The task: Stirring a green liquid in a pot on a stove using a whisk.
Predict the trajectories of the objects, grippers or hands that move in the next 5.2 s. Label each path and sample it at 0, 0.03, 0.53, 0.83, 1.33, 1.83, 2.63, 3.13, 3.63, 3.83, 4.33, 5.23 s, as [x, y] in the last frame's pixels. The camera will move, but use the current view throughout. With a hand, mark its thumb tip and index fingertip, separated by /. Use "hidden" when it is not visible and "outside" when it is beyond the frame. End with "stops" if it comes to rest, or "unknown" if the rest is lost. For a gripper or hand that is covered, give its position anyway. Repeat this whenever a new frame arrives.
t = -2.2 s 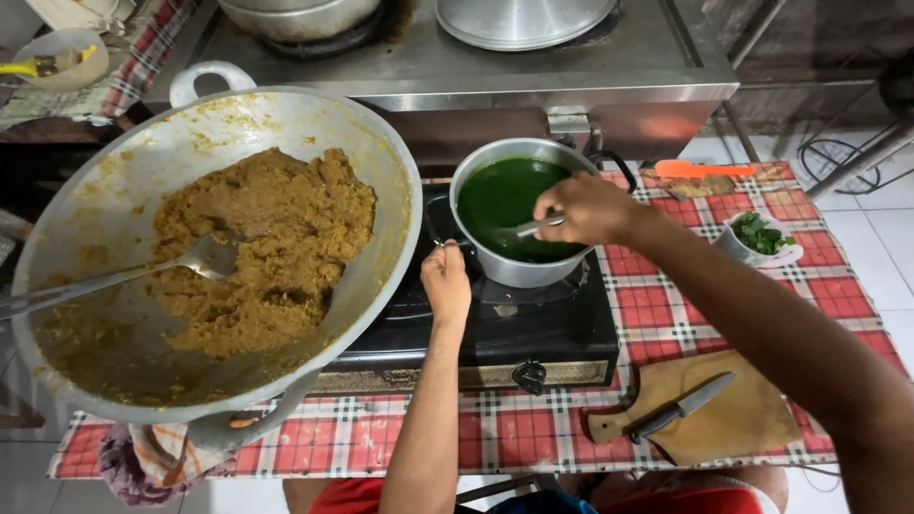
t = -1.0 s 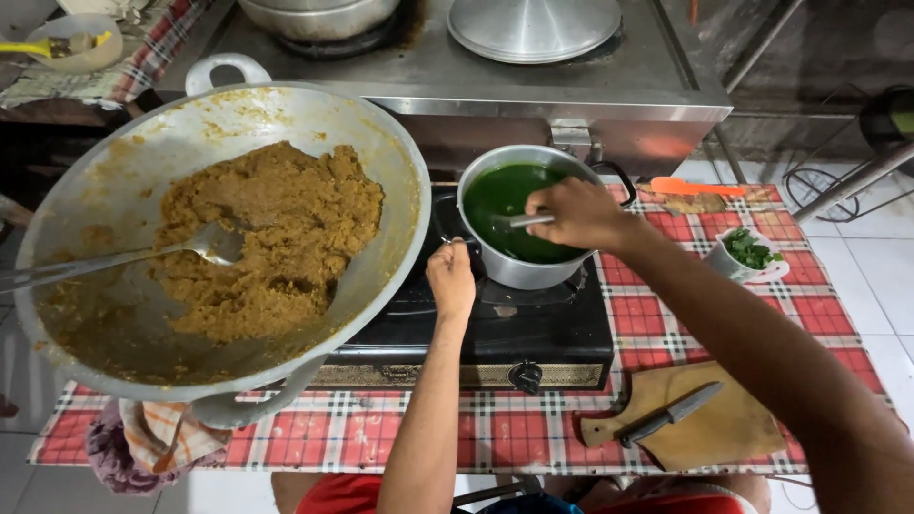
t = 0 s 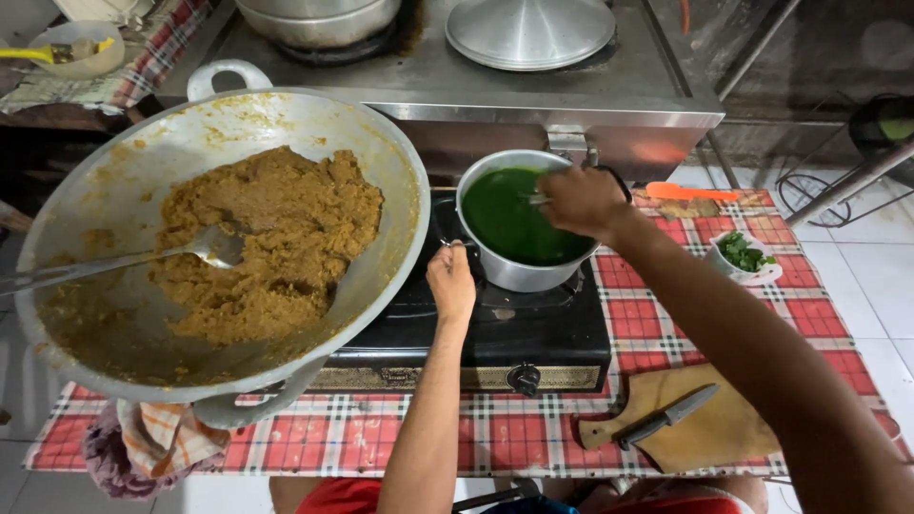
metal wire whisk: [537, 200] [535, 201] [540, 245] [579, 232] [542, 199] [539, 214] [571, 204] [516, 210] [574, 236] [589, 221] [547, 195] [575, 236]
right hand: [543, 215]/[553, 208] [539, 216]/[549, 210] [550, 252]/[548, 241] [588, 240]/[591, 229] [547, 215]/[555, 206] [567, 213]/[563, 201] [575, 205]/[574, 196] [521, 218]/[523, 208] [588, 233]/[583, 227] [596, 216]/[593, 212] [548, 200]/[550, 187] [586, 233]/[583, 227]

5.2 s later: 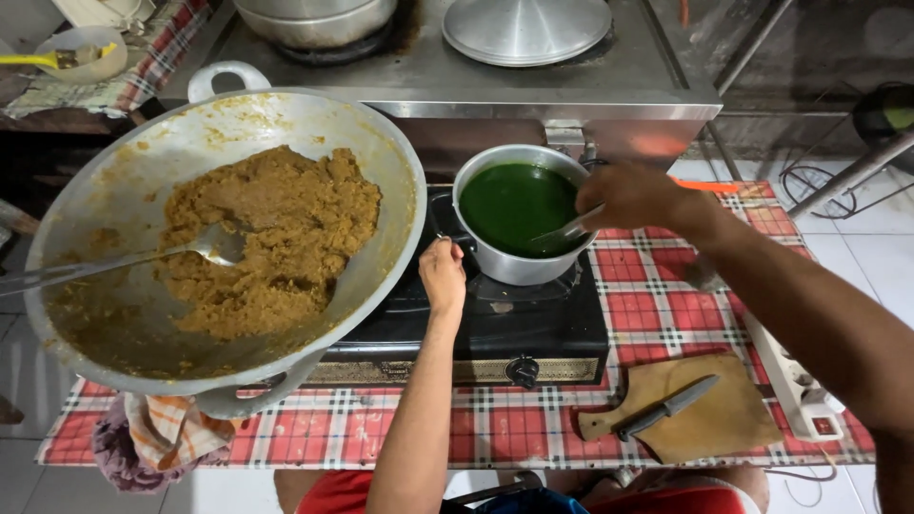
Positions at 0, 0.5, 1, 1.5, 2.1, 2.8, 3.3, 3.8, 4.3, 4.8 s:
metal wire whisk: [571, 228] [556, 188] [505, 200] [562, 231] [557, 227] [551, 223] [529, 216] [507, 210] [544, 226] [527, 217]
right hand: [582, 225]/[579, 219] [554, 184]/[557, 172] [514, 205]/[515, 190] [564, 232]/[566, 220] [533, 188]/[538, 195] [563, 208]/[568, 212] [529, 182]/[529, 182] [508, 213]/[518, 212] [559, 216]/[556, 213] [535, 171]/[542, 178]

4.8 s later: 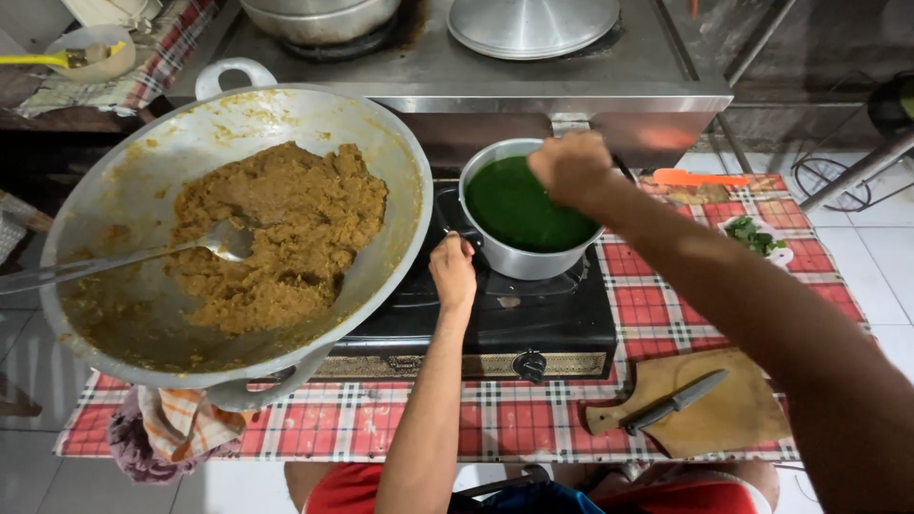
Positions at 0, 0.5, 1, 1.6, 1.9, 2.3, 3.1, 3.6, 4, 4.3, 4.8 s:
metal wire whisk: [534, 210] [518, 201] [582, 215] [514, 206] [528, 216] [584, 205] [531, 206] [582, 197] [518, 187] [536, 217] [574, 191]
right hand: [542, 164]/[549, 171] [522, 214]/[526, 198] [589, 198]/[592, 190] [516, 213]/[520, 201] [536, 217]/[540, 205] [581, 211]/[590, 177] [546, 208]/[551, 194] [576, 172]/[576, 166] [522, 191]/[533, 173] [540, 221]/[543, 202] [565, 160]/[568, 157]

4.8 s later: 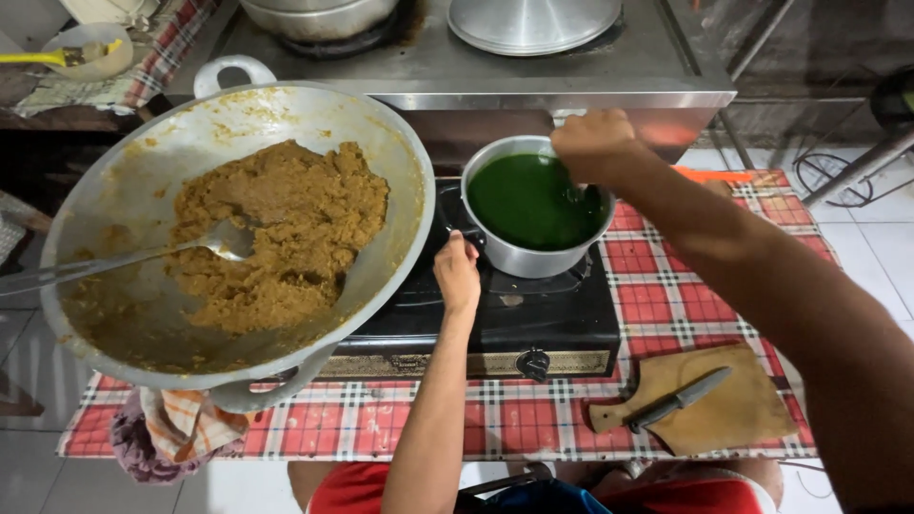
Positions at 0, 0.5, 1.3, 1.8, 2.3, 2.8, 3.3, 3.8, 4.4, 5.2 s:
metal wire whisk: [578, 188] [522, 193] [545, 207] [560, 217] [552, 217] [544, 216] [544, 203] [544, 189] [588, 189] [542, 169]
left hand: [459, 233]/[477, 261] [459, 232]/[477, 260] [460, 231]/[474, 260] [459, 232]/[476, 262] [458, 231]/[476, 262] [458, 232]/[476, 263] [458, 231]/[476, 263] [462, 237]/[478, 268] [600, 213]/[578, 185] [562, 164]/[544, 129]
right hand: [570, 157]/[573, 154] [527, 199]/[526, 182] [537, 155]/[543, 165] [566, 220]/[568, 203] [551, 157]/[554, 167] [552, 216]/[553, 201] [566, 158]/[574, 164] [565, 185]/[579, 178] [586, 168]/[600, 174] [539, 134]/[537, 110]

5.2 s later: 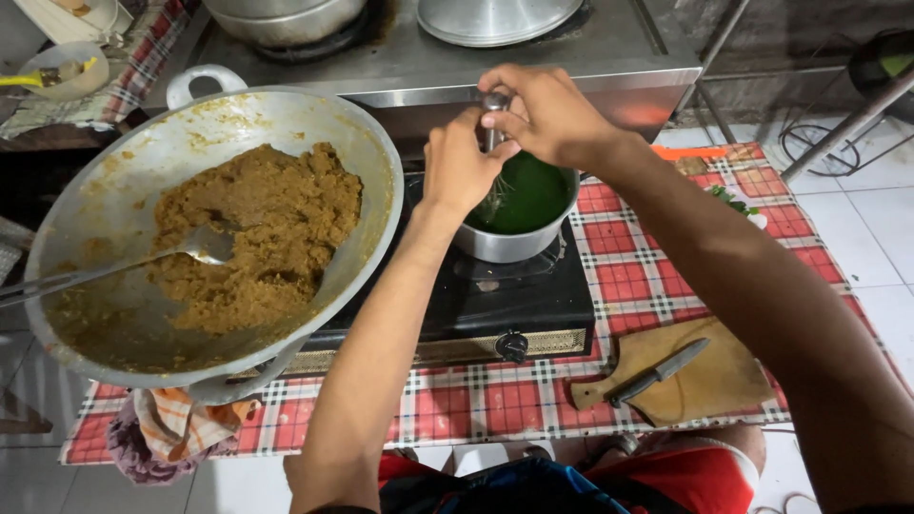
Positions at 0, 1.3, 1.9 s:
metal wire whisk: [494, 154] [489, 199] [517, 178]
left hand: [514, 148]/[496, 115] [467, 191]/[462, 193] [505, 180]/[494, 177]
right hand: [485, 120]/[483, 96] [493, 193]/[494, 154] [609, 151]/[616, 135]

